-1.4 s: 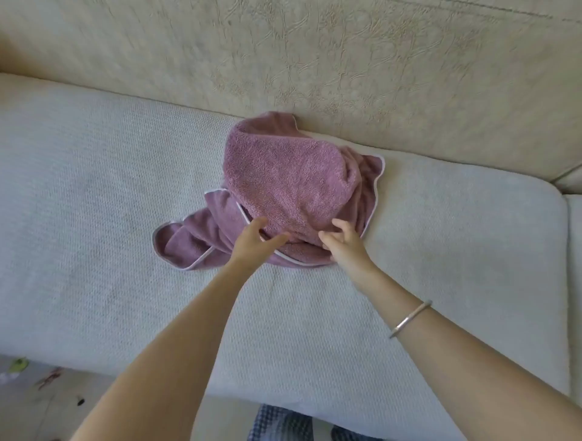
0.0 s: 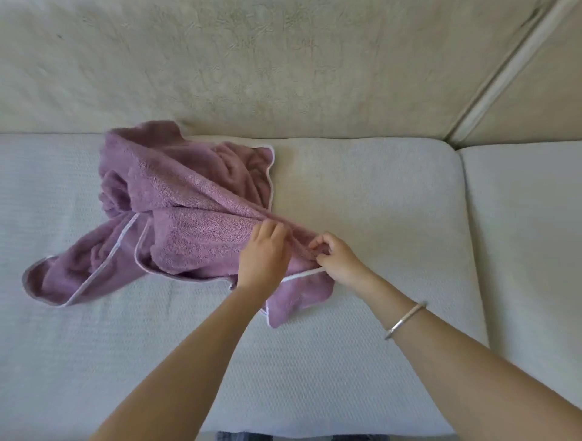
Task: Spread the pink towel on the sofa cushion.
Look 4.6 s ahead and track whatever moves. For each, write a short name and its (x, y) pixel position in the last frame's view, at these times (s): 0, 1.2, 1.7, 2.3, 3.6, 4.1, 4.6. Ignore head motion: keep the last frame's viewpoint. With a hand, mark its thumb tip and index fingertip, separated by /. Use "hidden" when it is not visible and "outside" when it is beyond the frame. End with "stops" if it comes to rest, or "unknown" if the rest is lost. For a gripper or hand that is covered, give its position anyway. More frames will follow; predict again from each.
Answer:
pink towel with white trim: (182, 214) (262, 213) (404, 226) (474, 241) (381, 252) (417, 242) (471, 223)
left hand: (284, 240)/(284, 236) (384, 246)/(379, 245) (545, 247)/(530, 243) (578, 266)/outside (401, 217)/(393, 213) (452, 166)/(449, 164) (556, 190)/(567, 166)
right hand: (321, 257)/(308, 246) (440, 281)/(425, 274) outside outside (445, 208)/(444, 196) (497, 182)/(500, 181) outside

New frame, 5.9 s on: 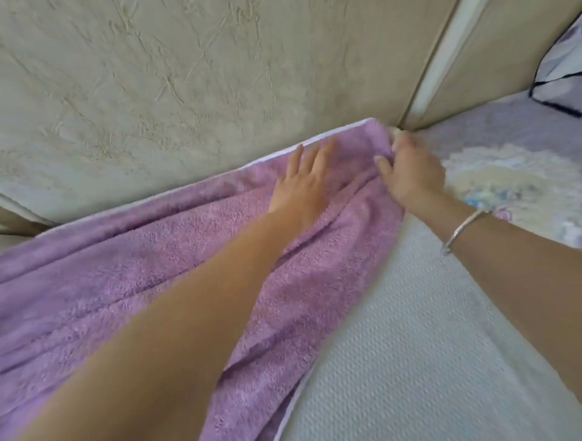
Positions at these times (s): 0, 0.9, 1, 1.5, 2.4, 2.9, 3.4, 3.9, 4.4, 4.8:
pink towel with white trim: (136, 282) (92, 336) (85, 335) (74, 351) (97, 375) (90, 398) (99, 409) (109, 435) outside outside
left hand: (322, 192)/(324, 140) outside outside/(216, 428) outside outside outside outside outside outside outside
right hand: (380, 153)/(397, 143) outside outside outside outside outside outside outside outside outside

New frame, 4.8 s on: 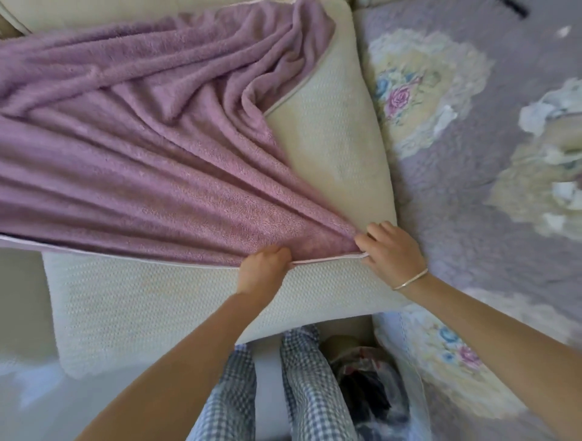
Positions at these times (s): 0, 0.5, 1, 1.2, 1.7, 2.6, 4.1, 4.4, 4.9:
pink towel with white trim: (118, 145) (202, 154) (244, 163) (240, 164) (197, 166) (183, 159) (258, 98) (250, 86) (256, 84)
left hand: (290, 256)/(285, 256) (379, 283)/(368, 280) (377, 329)/(380, 319) (344, 317)/(353, 304) (278, 297)/(276, 298) (327, 216)/(328, 212) (351, 165)/(352, 162) (370, 147)/(370, 147) (371, 136)/(380, 129)
right hand: (375, 251)/(373, 252) (458, 295)/(457, 281) (443, 301)/(443, 284) (414, 332)/(413, 310) (335, 324)/(336, 313) (371, 232)/(369, 230) (369, 193)/(372, 187) (365, 189)/(383, 182) (374, 171)/(376, 170)

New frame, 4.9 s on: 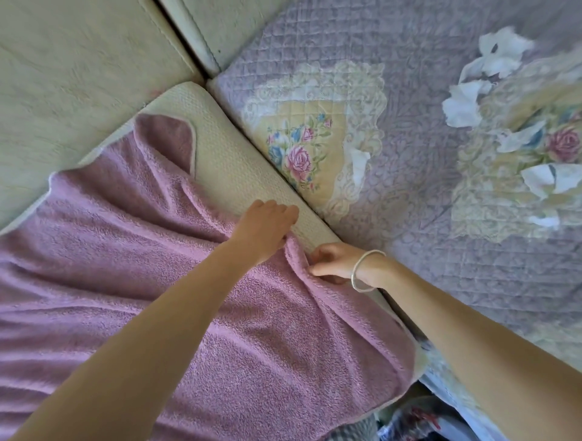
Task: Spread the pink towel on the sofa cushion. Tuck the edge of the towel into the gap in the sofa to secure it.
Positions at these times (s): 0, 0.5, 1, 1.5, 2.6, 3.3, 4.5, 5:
pink towel with white trim: (118, 282) (147, 270) (162, 275) (112, 279) (201, 279) (222, 238) (159, 295) (208, 279)
left hand: (284, 230)/(292, 215) (298, 187)/(305, 179) (316, 240)/(320, 223) (233, 192)/(233, 185) (174, 117)/(172, 126) (218, 107)/(212, 90) (318, 251)/(324, 235) (360, 276)/(359, 269)
right hand: (307, 269)/(308, 268) (340, 227)/(346, 233) (360, 272)/(373, 276) (268, 194)/(256, 176) (218, 193)/(225, 201) (262, 131)/(262, 121) (336, 262)/(330, 244) (370, 295)/(370, 290)

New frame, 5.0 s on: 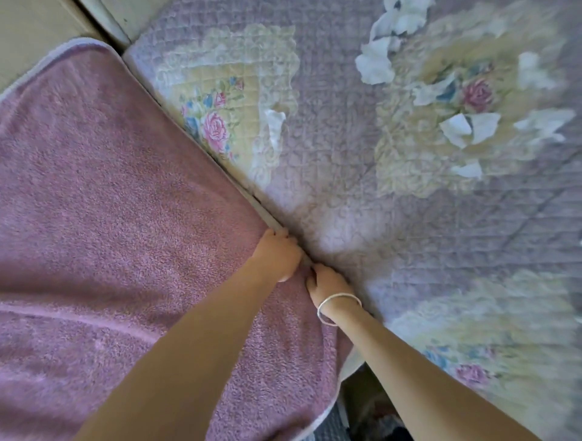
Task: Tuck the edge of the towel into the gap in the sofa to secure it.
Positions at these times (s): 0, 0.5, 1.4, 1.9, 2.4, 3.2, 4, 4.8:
pink towel with white trim: (109, 264) (131, 262) outside outside outside outside outside outside
left hand: (295, 253)/(297, 247) (310, 251)/(309, 245) (182, 423)/(173, 402) outside/(123, 437) outside outside outside outside
right hand: (308, 273)/(310, 270) (353, 290)/(346, 275) (194, 406)/(182, 387) (167, 414)/(167, 403) outside outside outside outside

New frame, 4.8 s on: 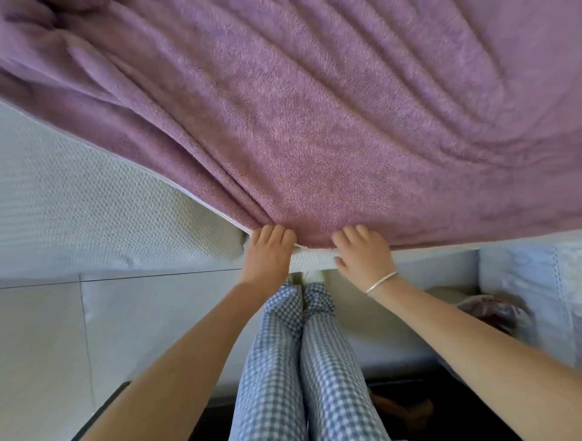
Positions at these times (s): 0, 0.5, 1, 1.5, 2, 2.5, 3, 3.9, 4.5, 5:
pink towel with white trim: (309, 109) (289, 101) (250, 106) (223, 85) (164, 104) (142, 90) (131, 95) (9, 103) outside (20, 137)
left hand: (282, 244)/(287, 240) (207, 223)/(213, 211) (184, 250)/(187, 242) (91, 185)/(102, 184) (75, 206)/(73, 192) (67, 199)/(65, 175) (28, 239)/(5, 225) outside outside outside
right hand: (345, 273)/(344, 256) (254, 235)/(257, 230) (230, 262)/(228, 243) (158, 218)/(151, 208) (103, 230)/(99, 209) (75, 204)/(78, 201) (90, 248)/(74, 236) (32, 248)/(4, 229) outside outside

